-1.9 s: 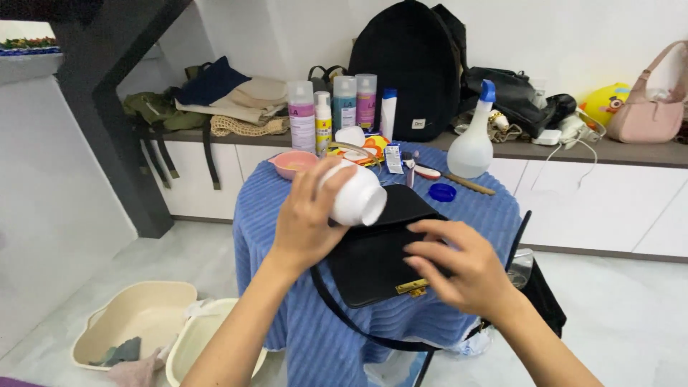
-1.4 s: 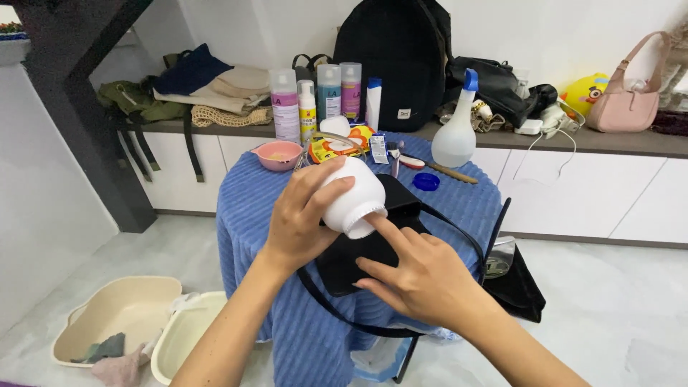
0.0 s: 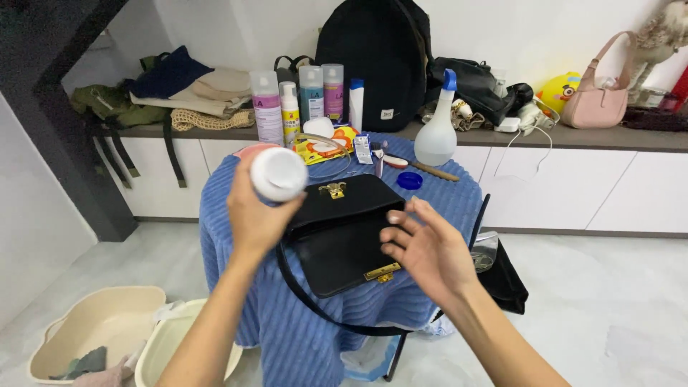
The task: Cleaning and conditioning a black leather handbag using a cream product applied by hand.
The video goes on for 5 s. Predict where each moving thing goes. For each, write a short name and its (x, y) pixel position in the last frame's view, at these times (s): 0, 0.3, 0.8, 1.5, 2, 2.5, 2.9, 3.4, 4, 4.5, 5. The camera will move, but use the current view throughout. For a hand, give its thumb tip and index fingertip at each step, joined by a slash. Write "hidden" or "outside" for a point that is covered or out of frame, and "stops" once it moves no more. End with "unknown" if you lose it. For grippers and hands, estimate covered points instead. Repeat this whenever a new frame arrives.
white cream jar: (278, 175) (250, 183) (247, 189) stops
left hand: (302, 193)/(260, 149) (284, 196)/(236, 172) (327, 238)/(330, 184) (323, 200)/(312, 149) (322, 206)/(310, 155) (317, 202)/(306, 157) (315, 201)/(304, 161) (314, 204)/(304, 164) (316, 205)/(305, 168) stops
right hand: (418, 206)/(404, 206) (443, 196)/(439, 206) (441, 195)/(441, 209) (400, 217)/(388, 202) (389, 226)/(393, 213) (340, 240)/(363, 212) (341, 232)/(355, 212) (322, 229)/(347, 222) (322, 222)/(364, 230) (305, 219)/(346, 219) (317, 225)/(353, 216)

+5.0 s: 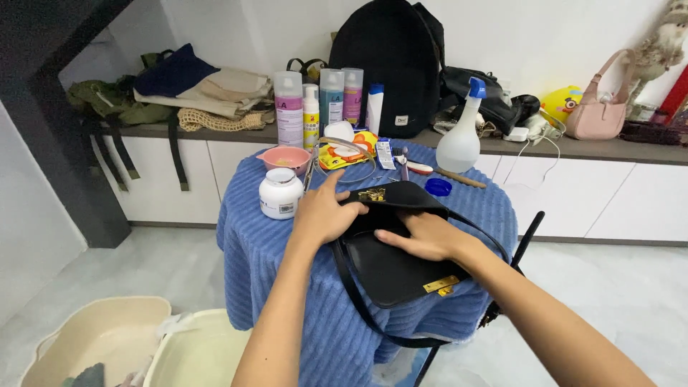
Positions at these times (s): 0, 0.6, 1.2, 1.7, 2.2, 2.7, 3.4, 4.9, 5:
right hand: (368, 231)/(393, 222) (396, 251)/(404, 224) (378, 233)/(408, 231) (357, 227)/(390, 230) (368, 246)/(382, 218) (407, 276)/(409, 234) (405, 246)/(422, 222) (406, 256)/(427, 226) (386, 258)/(408, 225)

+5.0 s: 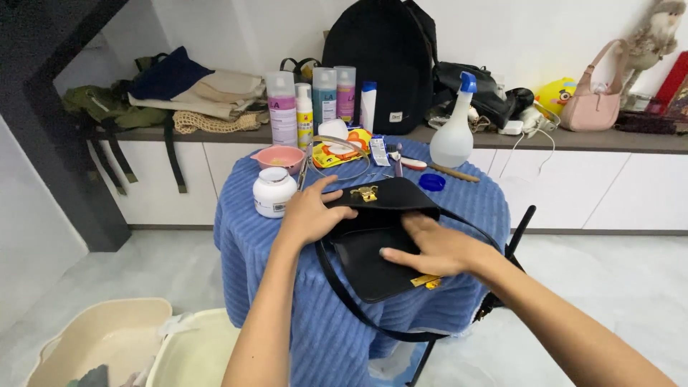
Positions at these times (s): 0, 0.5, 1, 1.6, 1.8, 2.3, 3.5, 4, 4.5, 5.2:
right hand: (376, 253)/(399, 220) (388, 279)/(394, 229) (417, 248)/(432, 215) (412, 256)/(420, 224) (421, 253)/(414, 232) (464, 209)/(474, 202) (476, 225)/(487, 209) (470, 225)/(484, 217) (467, 214)/(469, 208) (401, 234)/(392, 227)

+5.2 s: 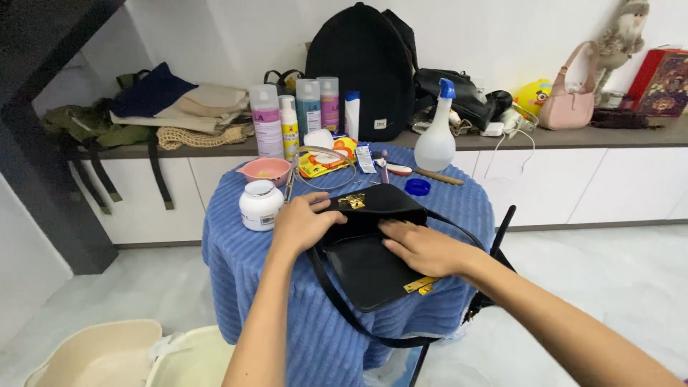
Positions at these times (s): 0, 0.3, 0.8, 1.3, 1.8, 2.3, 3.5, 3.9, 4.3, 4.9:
right hand: (387, 238)/(379, 232) (349, 231)/(384, 241) (335, 227)/(367, 235) (349, 227)/(372, 220) (385, 250)/(400, 223) (412, 238)/(414, 224) (421, 226)/(411, 223) stops

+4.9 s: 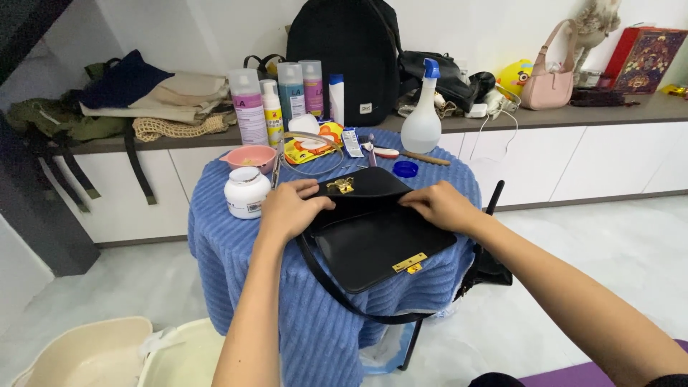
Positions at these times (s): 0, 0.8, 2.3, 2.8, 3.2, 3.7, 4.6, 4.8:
right hand: (409, 204)/(398, 200) (410, 197)/(402, 190) (396, 294)/(373, 243) (384, 247)/(388, 219) (322, 255)/(332, 216) (309, 247)/(336, 221) (334, 223)/(361, 211) (355, 275)/(345, 221)

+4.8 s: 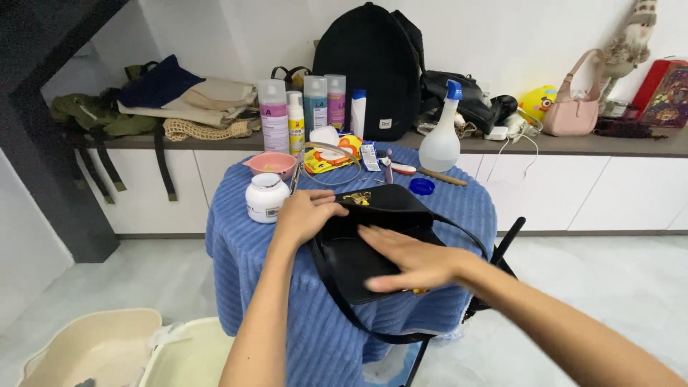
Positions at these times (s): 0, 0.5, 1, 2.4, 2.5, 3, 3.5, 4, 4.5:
black leather handbag with gold clasp: (377, 242) (378, 241) (381, 243) (422, 234) (425, 237) (410, 235) (405, 235) (401, 239) (399, 239)
left hand: (345, 214)/(334, 195) (345, 211)/(334, 193) (347, 212)/(333, 194) (379, 203)/(356, 181) (387, 208)/(363, 186) (377, 207)/(364, 181) (371, 211)/(357, 190) (378, 223)/(354, 184) (296, 202)/(240, 175)
right hand: (367, 288)/(360, 234) (358, 284)/(359, 234) (383, 315)/(376, 250) (475, 255)/(472, 238) (466, 262)/(460, 244) (404, 253)/(405, 220) (360, 256)/(370, 219) (418, 253)/(427, 239) (417, 254)/(404, 237)

